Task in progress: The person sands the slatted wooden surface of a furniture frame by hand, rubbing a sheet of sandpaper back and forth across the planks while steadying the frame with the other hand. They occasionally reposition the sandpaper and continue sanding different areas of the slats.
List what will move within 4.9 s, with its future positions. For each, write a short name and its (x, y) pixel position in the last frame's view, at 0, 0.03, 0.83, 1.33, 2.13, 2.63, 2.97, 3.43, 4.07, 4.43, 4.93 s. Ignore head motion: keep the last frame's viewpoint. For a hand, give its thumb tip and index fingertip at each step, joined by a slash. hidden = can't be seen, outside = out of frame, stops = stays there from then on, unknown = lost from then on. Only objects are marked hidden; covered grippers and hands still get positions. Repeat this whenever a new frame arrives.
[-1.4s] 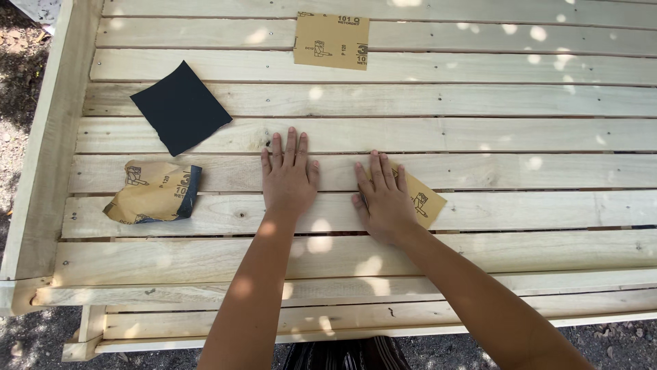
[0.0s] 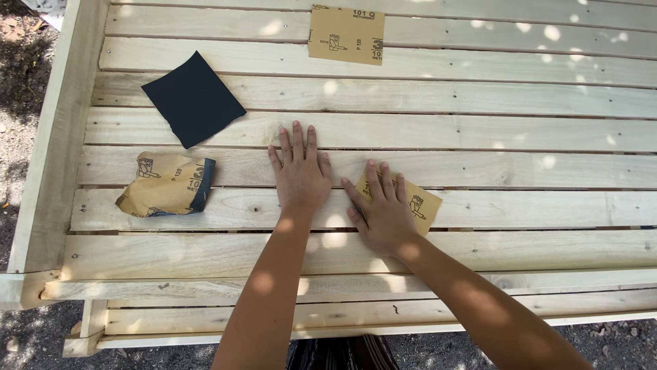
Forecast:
folded tan sandpaper sheet: (398, 201) (398, 196) (388, 131) (383, 195) (352, 158) (342, 214) (335, 116) (331, 146) (348, 121) (312, 121) (303, 120)
left hand: (325, 154)/(310, 127) (324, 155)/(309, 128) (303, 158)/(283, 129) (303, 160)/(291, 133) (289, 156)/(282, 128) (291, 153)/(281, 127) (293, 154)/(283, 128) (293, 152)/(284, 127) (289, 150)/(281, 126) (286, 149)/(278, 124) (284, 147)/(272, 118)
right hand: (350, 203)/(348, 172) (350, 197)/(349, 166) (341, 118)/(360, 88) (339, 205)/(337, 173) (304, 158)/(318, 123) (300, 232)/(305, 191) (287, 125)/(302, 91) (301, 161)/(299, 142) (352, 159)/(332, 144) (306, 159)/(293, 148) (307, 160)/(291, 148)

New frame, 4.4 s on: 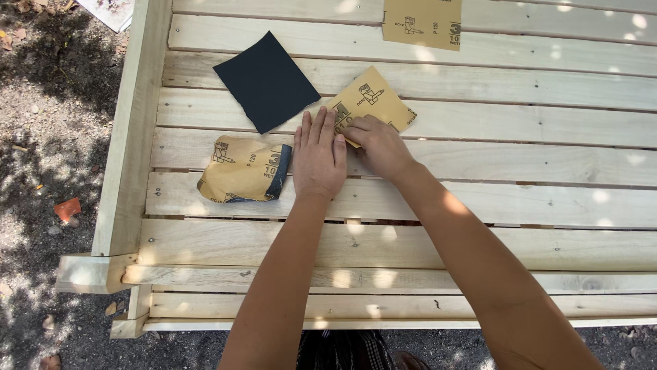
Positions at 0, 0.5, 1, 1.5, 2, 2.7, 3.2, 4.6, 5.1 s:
folded tan sandpaper sheet: (368, 108) (358, 106) (358, 109) (396, 111) (464, 111) (507, 111) (483, 107) (422, 105) (432, 103)
left hand: (341, 137)/(332, 110) (340, 135)/(328, 104) (336, 134)/(325, 103) (336, 134)/(323, 104) (335, 132)/(321, 103) (325, 129)/(312, 102) (340, 136)/(327, 110) (355, 136)/(339, 108) (354, 137)/(338, 109)
right hand: (358, 148)/(346, 137) (359, 149)/(343, 136) (345, 143)/(335, 135) (383, 143)/(369, 133) (443, 141)/(435, 133) (481, 136)/(479, 129) (463, 136)/(460, 127) (401, 132)/(405, 125) (414, 132)/(422, 124)

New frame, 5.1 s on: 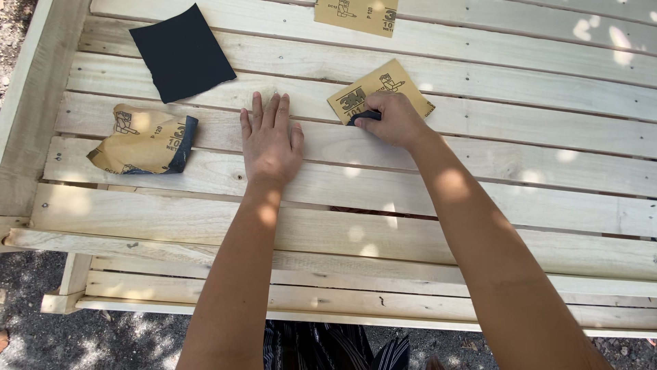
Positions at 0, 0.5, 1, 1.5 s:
folded tan sandpaper sheet: (381, 98) (392, 101) (353, 95) (369, 94)
right hand: (362, 126)/(371, 119) (368, 126)/(379, 123) (333, 126)/(331, 123) (349, 125)/(350, 125)

